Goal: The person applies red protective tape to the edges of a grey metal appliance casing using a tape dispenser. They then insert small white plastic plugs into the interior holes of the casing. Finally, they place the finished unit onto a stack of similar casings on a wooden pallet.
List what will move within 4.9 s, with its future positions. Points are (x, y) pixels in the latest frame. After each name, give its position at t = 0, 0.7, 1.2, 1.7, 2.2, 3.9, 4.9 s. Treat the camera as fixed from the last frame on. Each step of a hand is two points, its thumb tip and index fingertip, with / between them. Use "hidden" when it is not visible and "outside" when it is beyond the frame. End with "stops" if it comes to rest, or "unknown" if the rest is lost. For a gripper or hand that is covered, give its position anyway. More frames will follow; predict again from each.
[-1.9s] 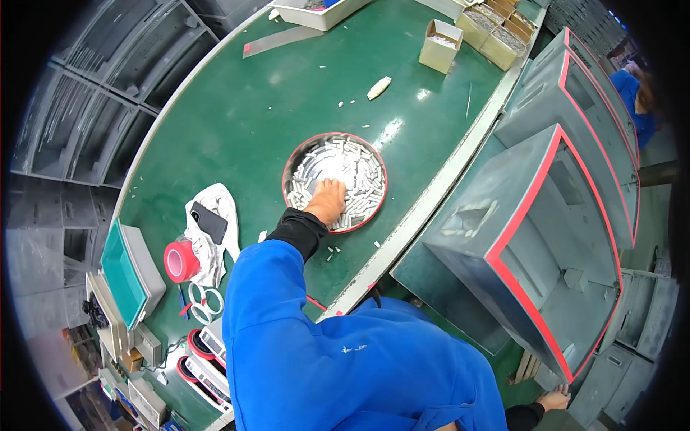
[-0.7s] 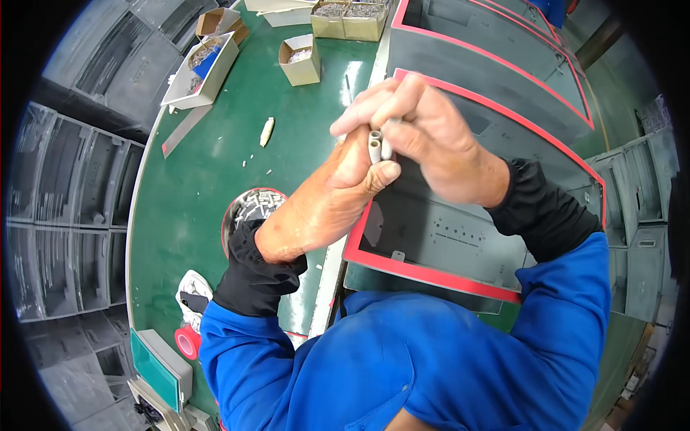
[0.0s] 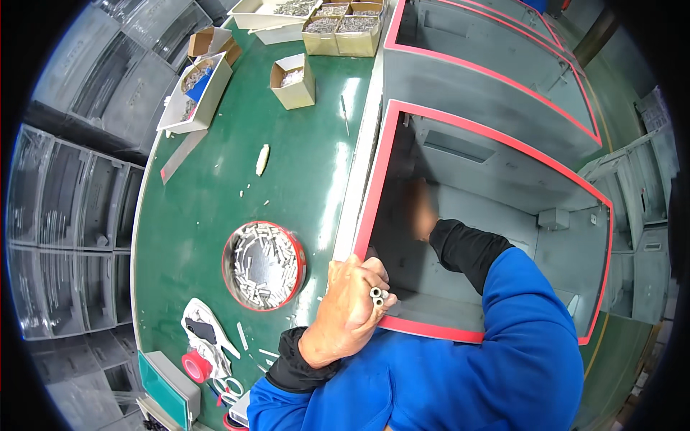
left hand: (395, 294)/(380, 287) (394, 297)/(381, 289) (394, 297)/(382, 287) (391, 297)/(383, 288) (387, 290)/(386, 279) (386, 283)/(384, 274) (384, 283)/(384, 275)
right hand: (401, 187)/(404, 188) (394, 184)/(399, 184) (392, 184)/(392, 188) (394, 184)/(388, 188) (395, 186)/(386, 187) (404, 185)/(408, 185) (395, 181)/(400, 181)

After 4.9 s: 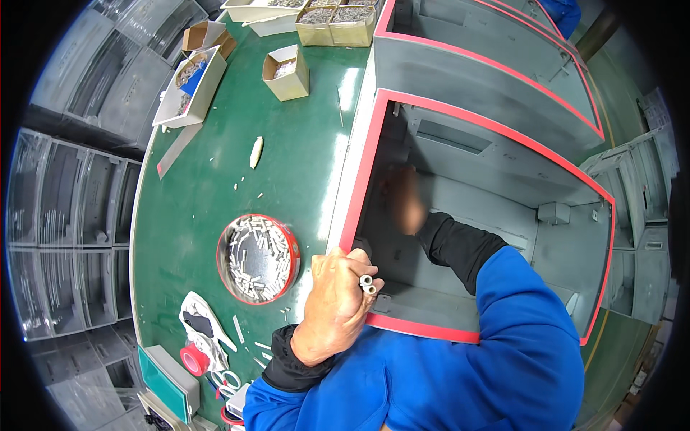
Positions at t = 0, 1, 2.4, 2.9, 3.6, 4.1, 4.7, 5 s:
bunch of white tubular plugs: (368, 284) (372, 277) (344, 296) (342, 292) (345, 292) (373, 278) hidden hidden
left hand: (372, 279)/(370, 271) (375, 280)/(372, 267) (361, 283)/(353, 280) (355, 282)/(353, 279) (354, 288)/(357, 272) (366, 284)/(370, 242) (358, 286)/(370, 248) (354, 290)/(368, 251)
right hand: (389, 172)/(394, 172) (393, 201)/(394, 186) (547, 232)/(550, 232) (540, 230)/(543, 230) (534, 229)/(537, 229) (369, 287)/(380, 272) (557, 230)/(560, 230) (559, 229)/(561, 229)

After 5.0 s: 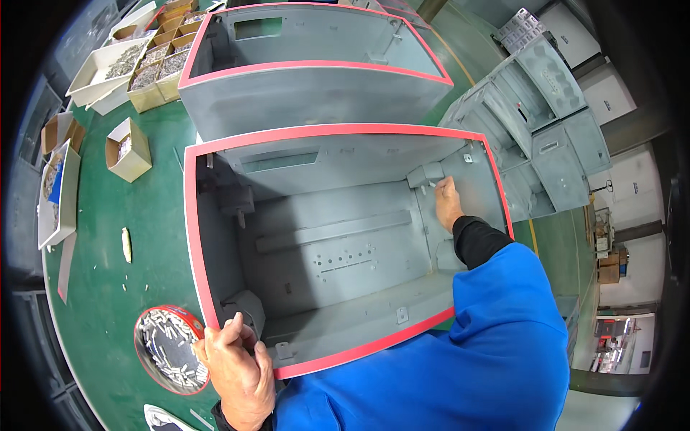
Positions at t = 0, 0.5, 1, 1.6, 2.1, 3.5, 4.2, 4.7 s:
grey metal casing with red-taped rim: (343, 242) (343, 242) (343, 242) (343, 242) (361, 267) (343, 239) (326, 230) (326, 230)
left hand: (251, 352)/(238, 316) (251, 352)/(239, 317) (248, 354)/(240, 320) (247, 336)/(239, 313) (248, 341)/(234, 321) (203, 355)/(206, 327) (244, 386)/(238, 390) (307, 374)/(313, 372)
right hand: (438, 186)/(440, 185) (432, 191)/(434, 188) (434, 186)/(435, 187) (417, 166)/(418, 164) (566, 284)/(562, 285) (423, 263)/(421, 257) (420, 275)/(422, 275) (319, 366)/(321, 362)

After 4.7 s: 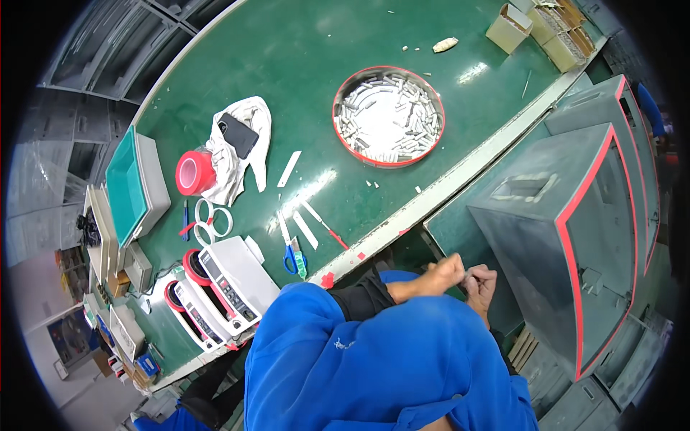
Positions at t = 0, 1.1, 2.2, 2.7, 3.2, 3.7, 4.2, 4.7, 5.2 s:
grey metal casing with red-taped rim: (555, 239) (555, 239) (555, 239) (555, 239) (555, 239) (555, 239) (555, 239) (555, 239) (573, 223)
left hand: (464, 270)/(456, 273) (354, 189)/(356, 183) (354, 194)/(358, 185) (349, 188)/(351, 181) (542, 174)/(536, 155) (585, 166)/(581, 163) (535, 178)/(527, 176) (552, 161)/(547, 156) (599, 134)/(599, 131)
right hand: (470, 278)/(474, 277) (546, 224)/(546, 225) (528, 238)/(531, 241) (529, 236)/(532, 241) (581, 203)/(599, 194) (577, 177)/(596, 176) (613, 213)/(624, 193) (605, 271)/(607, 266) (586, 288)/(590, 285)

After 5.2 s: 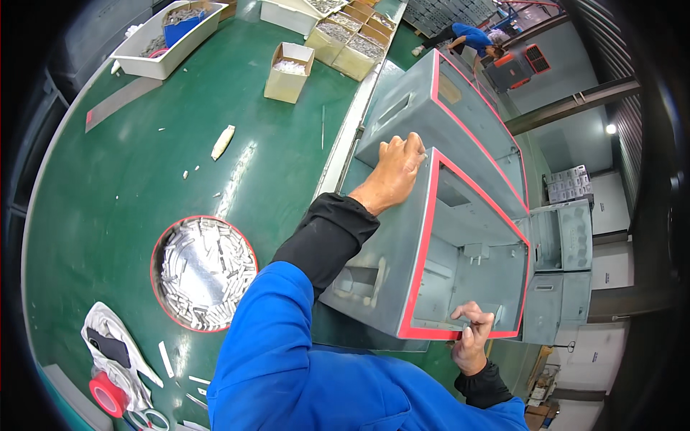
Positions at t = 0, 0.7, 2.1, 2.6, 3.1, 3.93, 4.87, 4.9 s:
grey metal casing with red-taped rim: (426, 248) (426, 248) (424, 252) (424, 250) (422, 246) (416, 250) (402, 262) (403, 263)
left hand: (419, 159)/(420, 155) (425, 158)/(417, 156) (439, 285)/(429, 277) (411, 171)/(414, 168) (406, 169)/(421, 166) (417, 171)/(413, 165) (272, 348)/(268, 342) (258, 359)/(253, 353)
right hand: (465, 327)/(469, 316) (466, 329)/(470, 319) (433, 272)/(449, 274) (464, 320)/(470, 312) (466, 323)/(470, 315) (470, 327)/(476, 316) (496, 332)/(489, 316) (498, 331)/(491, 318)

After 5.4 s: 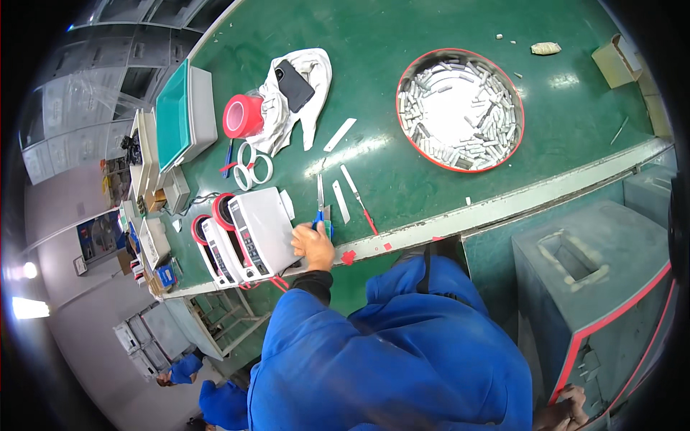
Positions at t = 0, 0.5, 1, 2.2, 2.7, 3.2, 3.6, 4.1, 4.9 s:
green-handled utility knife: (327, 220) (417, 221) (551, 225) (551, 231) (556, 221) (550, 235) (573, 244) hidden hidden
left hand: (320, 226)/(308, 226) (341, 232)/(340, 230) (524, 223)/(533, 223) (520, 221)/(531, 225) (530, 225)/(535, 220) (519, 233)/(528, 232) (548, 250)/(555, 247) (542, 251)/(553, 252) (554, 261)/(558, 264)
right hand: (560, 425)/(579, 409) (564, 422)/(572, 410) outside/(567, 418) outside/(567, 419) (561, 430)/(568, 417) (562, 427)/(568, 416) (562, 428)/(572, 415) (572, 406)/(575, 404) (576, 401)/(574, 405)

